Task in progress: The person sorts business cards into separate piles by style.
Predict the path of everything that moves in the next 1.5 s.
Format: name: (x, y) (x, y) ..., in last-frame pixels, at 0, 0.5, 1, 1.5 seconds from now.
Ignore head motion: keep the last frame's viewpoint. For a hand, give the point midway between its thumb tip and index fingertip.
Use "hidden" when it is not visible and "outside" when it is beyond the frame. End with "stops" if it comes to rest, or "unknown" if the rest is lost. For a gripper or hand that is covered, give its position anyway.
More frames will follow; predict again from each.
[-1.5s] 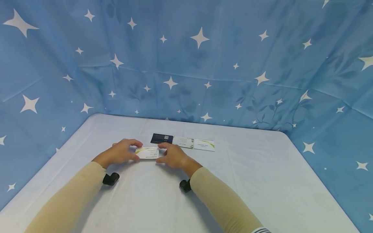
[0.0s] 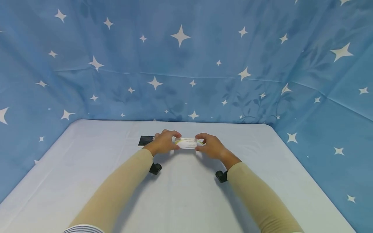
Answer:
white business card with yellow stripe: (186, 144) (194, 143) stops
left hand: (183, 143) (191, 142) stops

